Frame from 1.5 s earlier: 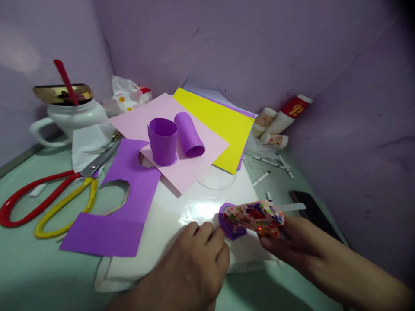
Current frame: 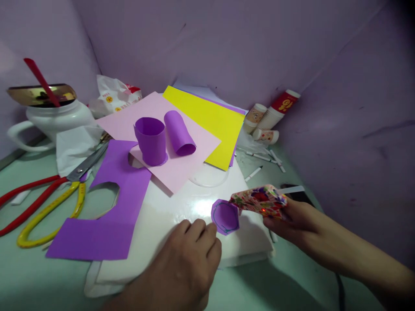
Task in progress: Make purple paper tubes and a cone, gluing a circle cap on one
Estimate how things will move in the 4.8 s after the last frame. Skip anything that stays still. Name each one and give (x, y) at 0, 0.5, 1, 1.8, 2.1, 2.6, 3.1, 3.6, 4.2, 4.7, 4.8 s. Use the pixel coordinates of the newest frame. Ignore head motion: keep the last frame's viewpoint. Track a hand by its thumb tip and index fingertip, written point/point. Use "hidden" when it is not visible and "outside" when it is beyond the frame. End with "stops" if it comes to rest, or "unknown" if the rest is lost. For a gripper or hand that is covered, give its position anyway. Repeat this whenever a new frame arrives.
floral patterned glue gun: (261, 201) (269, 209) (274, 220) (277, 229) (271, 216) (272, 218) (272, 220) (249, 207) (245, 212) (249, 220) (249, 220)
left hand: (205, 257)/(216, 250) (205, 257)/(218, 246) (205, 256)/(218, 247) (205, 255)/(216, 252) (206, 254)/(217, 248) (206, 256)/(218, 248) (205, 256)/(218, 250) (207, 257)/(216, 256) stops
right hand: (260, 218)/(240, 200) (267, 223)/(247, 206) (272, 237)/(249, 215) (276, 247)/(251, 222) (268, 233)/(249, 211) (269, 234)/(247, 212) (266, 240)/(244, 216) (249, 226)/(234, 213) (245, 229)/(235, 227) (251, 242)/(239, 237) (252, 242)/(239, 236)

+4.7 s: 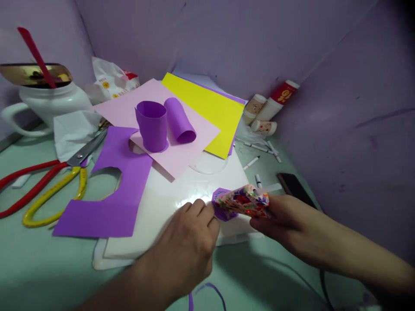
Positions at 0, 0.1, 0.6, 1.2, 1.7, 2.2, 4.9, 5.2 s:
floral patterned glue gun: (247, 200) (247, 201) (247, 200) (247, 202) (253, 190) (243, 192) (270, 220) (284, 220)
left hand: (206, 233)/(214, 237) (206, 233)/(214, 237) (205, 200)/(203, 206) (208, 198)/(202, 202) (209, 197)/(202, 203) (209, 198)/(203, 203) (219, 195)/(197, 196) (220, 195)/(197, 196)
right hand: (249, 220)/(238, 216) (249, 220)/(238, 216) (250, 218)/(230, 206) (252, 222)/(233, 209) (254, 210)/(235, 195) (246, 209)/(229, 202) (273, 240)/(253, 227) (284, 246)/(263, 224)

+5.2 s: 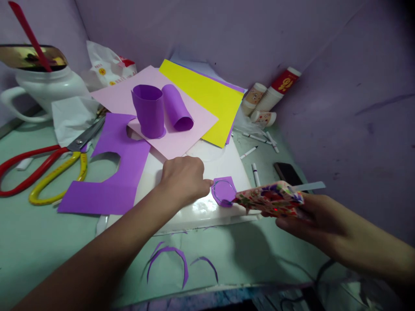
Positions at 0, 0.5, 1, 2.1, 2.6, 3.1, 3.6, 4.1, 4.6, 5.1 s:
floral patterned glue gun: (274, 200) (285, 187) hidden (272, 200) (260, 204) (251, 197) (259, 202) (281, 184) (255, 149) (247, 153)
left hand: (215, 180)/(194, 182) (214, 180)/(194, 183) (214, 180)/(193, 184) (213, 181)/(195, 182) (214, 181)/(196, 179) (214, 181)/(196, 179) (214, 181)/(196, 180) (213, 179)/(195, 184) (202, 172)/(194, 186) (185, 134)/(177, 146)
right hand: (271, 222)/(255, 205) (288, 209)/(293, 223) unknown

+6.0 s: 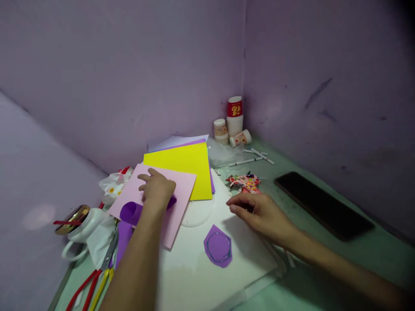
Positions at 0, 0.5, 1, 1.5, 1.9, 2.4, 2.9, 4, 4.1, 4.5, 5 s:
long purple paper tube: (171, 201) (189, 210) (207, 234) (212, 235) (220, 258) (180, 227) (192, 236) (207, 239) (207, 239) (206, 241) (216, 241)
purple paper circle cap: (218, 246) (218, 246) (218, 246) (218, 246) (218, 246) (218, 246) (218, 246) (218, 246) (218, 246) (218, 246) (207, 248)
left hand: (170, 180)/(150, 169) (194, 209)/(158, 186) (226, 242)/(198, 214) (194, 244)/(170, 215) (200, 252)/(214, 230) (201, 239)/(181, 213) (211, 245)/(188, 218) (228, 248)/(205, 227) (227, 248)/(206, 228) (229, 250)/(207, 234) (210, 265)/(190, 217)
right hand: (230, 206)/(225, 207) (224, 238)/(213, 199) (226, 259)/(209, 219) (230, 267)/(205, 228) (229, 232)/(218, 257) (223, 225)/(218, 221) (243, 260)/(219, 214) (229, 266)/(221, 228) (226, 268)/(223, 231) (223, 261)/(220, 229) (242, 297)/(218, 209)

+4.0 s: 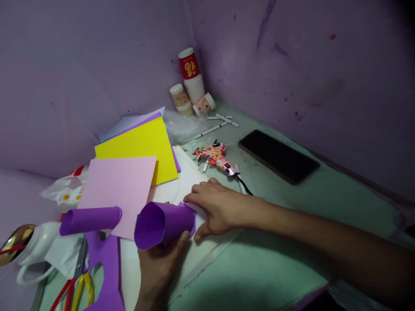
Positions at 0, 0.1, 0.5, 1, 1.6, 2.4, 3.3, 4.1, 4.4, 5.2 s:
long purple paper tube: (164, 224) (164, 224) (166, 225) (166, 227) (164, 231) (174, 191) (176, 245) (192, 211) (199, 202) (112, 187)
purple paper circle cap: (193, 221) (193, 221) (193, 221) (181, 226) (162, 234) (171, 215) (159, 262) (168, 256) (173, 253) (216, 210)
left hand: (188, 225)/(169, 210) (188, 225)/(170, 211) (190, 227)/(173, 216) (175, 245)/(148, 206) (187, 273)/(195, 265) (200, 265)/(197, 253) (165, 249)/(168, 259) (179, 249)/(152, 216) (155, 241)/(144, 212) (143, 202)/(121, 162)
right hand: (192, 241)/(186, 206) (190, 243)/(189, 207) (189, 236)/(186, 207) (191, 274)/(165, 192) (165, 251)/(157, 214) (166, 193)/(171, 175) (184, 266)/(171, 226) (187, 182)/(173, 201) (196, 175)/(180, 192) (203, 213)/(203, 199)

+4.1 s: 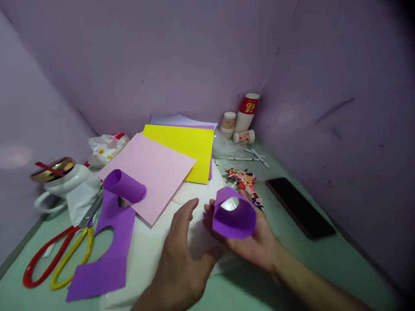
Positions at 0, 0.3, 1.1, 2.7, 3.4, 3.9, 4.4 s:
long purple paper tube: (233, 214) (237, 211) (199, 165) hidden (153, 204) (192, 218) (196, 222)
purple paper circle cap: (212, 240) (222, 239) (249, 224) (245, 213) (198, 235) stops
left hand: (212, 241)/(195, 203) (202, 223)/(209, 195) (220, 187)/(205, 150) unknown
right hand: (236, 189)/(219, 199) (239, 187)/(226, 195) (240, 221)/(240, 210) (268, 213)/(269, 219) (216, 250)/(214, 254) (218, 253)/(218, 258) (220, 259)/(220, 260)

